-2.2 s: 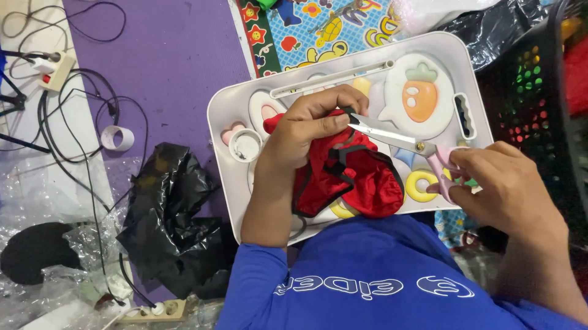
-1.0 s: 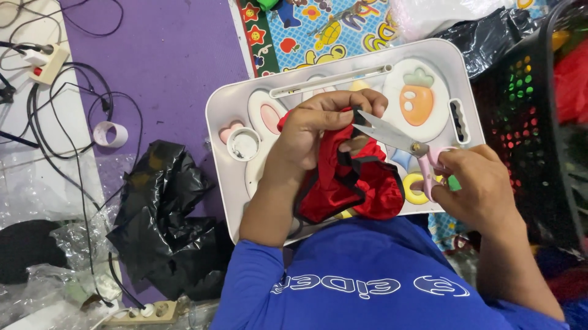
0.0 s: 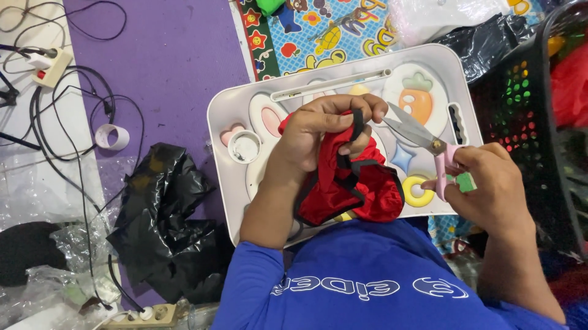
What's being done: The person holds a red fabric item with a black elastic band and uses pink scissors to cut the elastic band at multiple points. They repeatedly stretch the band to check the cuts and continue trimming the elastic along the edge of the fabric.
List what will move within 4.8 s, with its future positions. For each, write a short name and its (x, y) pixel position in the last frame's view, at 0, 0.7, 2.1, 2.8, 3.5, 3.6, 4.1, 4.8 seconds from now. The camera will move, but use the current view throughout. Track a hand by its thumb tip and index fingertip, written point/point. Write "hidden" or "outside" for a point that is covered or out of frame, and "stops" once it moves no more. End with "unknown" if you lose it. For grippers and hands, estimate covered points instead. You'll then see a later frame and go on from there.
red fabric item with black elastic trim: (345, 176) (346, 176) (357, 141) (333, 98) (353, 90) (354, 90) (356, 99) (356, 99)
pink-handled scissors: (437, 147) (432, 143) (419, 112) hidden hidden hidden hidden hidden
left hand: (349, 122)/(362, 127) (351, 117)/(367, 116) (352, 94)/(355, 81) (305, 72)/(309, 83) (328, 64)/(361, 59) (326, 68)/(365, 58) (338, 76)/(377, 61) (334, 77)/(372, 63)
right hand: (438, 177)/(455, 159) (435, 164)/(458, 175) (378, 113)/(389, 86) (359, 56)/(363, 73) (374, 48)/(364, 66) (373, 48)/(367, 62) (378, 52)/(382, 65) (376, 51)/(379, 69)

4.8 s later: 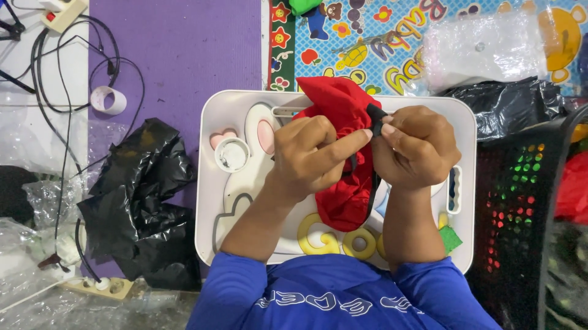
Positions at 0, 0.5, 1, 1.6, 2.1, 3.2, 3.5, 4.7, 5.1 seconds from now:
red fabric item with black elastic trim: (349, 160) (351, 165) (349, 158) (346, 167) (345, 168) (341, 162) (349, 165) (375, 148) (376, 150)
left hand: (331, 131)/(373, 134) (344, 137)/(367, 142) (350, 131)/(362, 128) (334, 120)/(342, 122) (339, 118)/(346, 114) (324, 107)/(332, 107) (350, 121)/(350, 116) (363, 128)/(362, 122) (362, 129)/(361, 124)
right hand: (385, 113)/(383, 134) (384, 112)/(386, 131) (382, 113)/(392, 120) (366, 128)/(365, 122) (370, 125)/(372, 118) (362, 122)/(366, 115) (357, 125)/(362, 114) outside/(536, 324) outside/(534, 327)

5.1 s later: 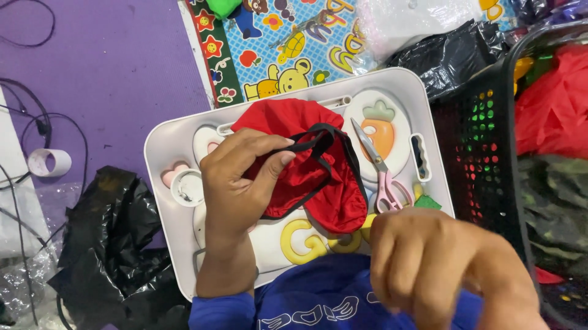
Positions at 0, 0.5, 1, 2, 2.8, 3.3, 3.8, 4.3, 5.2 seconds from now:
red fabric item with black elastic trim: (312, 168) (296, 180) (301, 170) (292, 164) (293, 170) (292, 171) (291, 171) (289, 169) (284, 173)
left hand: (293, 150)/(290, 145) (286, 153)/(284, 151) (243, 135)/(244, 140) (204, 135)/(209, 143) (248, 138)/(252, 137) (247, 138)/(251, 146) (242, 135)/(245, 149) (231, 149)/(236, 165) (235, 150)/(240, 167)
right hand: outside (287, 149)/(292, 140) (314, 125)/(324, 130) (336, 112)/(342, 120) (303, 134)/(311, 132) (304, 125)/(301, 126) (316, 122)/(310, 130) (348, 108)/(338, 112) (334, 118)/(320, 131)

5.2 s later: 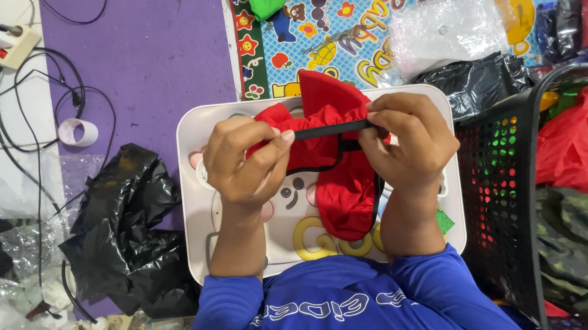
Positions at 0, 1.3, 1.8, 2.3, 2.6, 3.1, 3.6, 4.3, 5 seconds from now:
red fabric item with black elastic trim: (329, 153) (325, 155) (331, 165) (333, 167) (328, 167) (339, 161) (341, 158) (339, 160) (322, 160)
left hand: (289, 124)/(289, 142) (296, 133)/(297, 149) (271, 118)/(284, 123) (302, 124)/(311, 132) (296, 122)/(307, 124) (303, 328)/(297, 314) outside/(288, 313) (301, 193)/(312, 148) (269, 126)/(248, 138)
right hand: (381, 109)/(368, 118) (366, 119)/(374, 130) (377, 100)/(370, 115) (348, 132)/(348, 119) (342, 124)/(338, 124) (371, 108)/(365, 109) (384, 111)/(378, 105) (379, 132)/(383, 120) (363, 103)/(366, 101)

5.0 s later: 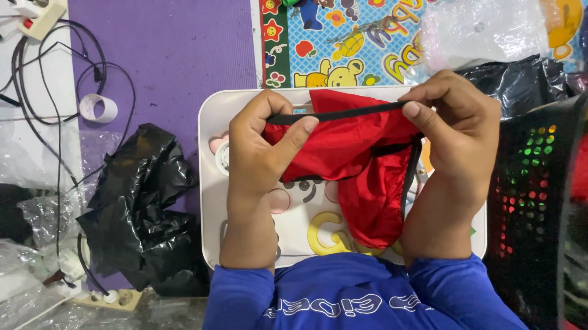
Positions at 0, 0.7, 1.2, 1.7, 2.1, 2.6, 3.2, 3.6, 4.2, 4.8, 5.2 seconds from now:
red fabric item with black elastic trim: (358, 158) (362, 163) (365, 166) (362, 162) (360, 149) (356, 156) (366, 158) (368, 158) (369, 172) (349, 255) (345, 227)
left hand: (309, 118)/(285, 129) (325, 122)/(307, 138) (349, 120)/(351, 118) (318, 116)/(321, 127) (241, 115)/(250, 130) (281, 121)/(285, 134) (296, 113)/(299, 130) (300, 128)/(309, 129) (340, 149)/(346, 139) (304, 278)/(302, 298) (309, 262)/(311, 278)
right hand: (406, 101)/(408, 99) (395, 105)/(393, 107) (366, 122)/(376, 107) (402, 114)/(396, 128) (452, 106)/(447, 126) (362, 140)/(384, 120) (425, 100)/(426, 110) (422, 99)/(421, 109) (368, 120)/(371, 116) (395, 268)/(408, 272) (409, 260)/(416, 266)

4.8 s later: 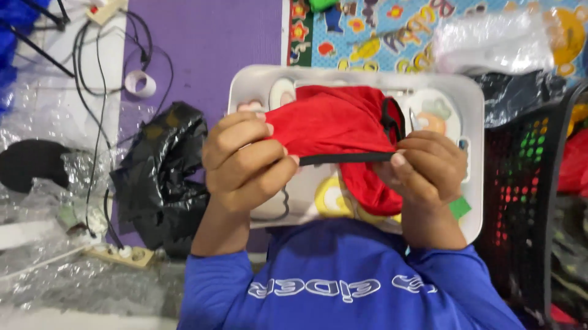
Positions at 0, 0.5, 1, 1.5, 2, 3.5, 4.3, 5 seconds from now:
red fabric item with black elastic trim: (340, 136) (339, 131) (343, 132) (346, 144) (339, 154) (324, 170) (326, 159) (330, 162)
left hand: (298, 142)/(297, 165) (305, 155)/(306, 174) (319, 164)/(321, 162) (296, 166)/(295, 173) (312, 183)/(320, 184) (239, 184)/(242, 202) (325, 181)/(323, 180) (302, 166)/(291, 186)
right hand: (380, 159)/(392, 159) (396, 169)/(402, 172) (387, 163)/(382, 161) (413, 163)/(409, 166) (379, 176)/(376, 170) (433, 184)/(430, 197) (354, 196)/(359, 184) (402, 162)/(405, 172)

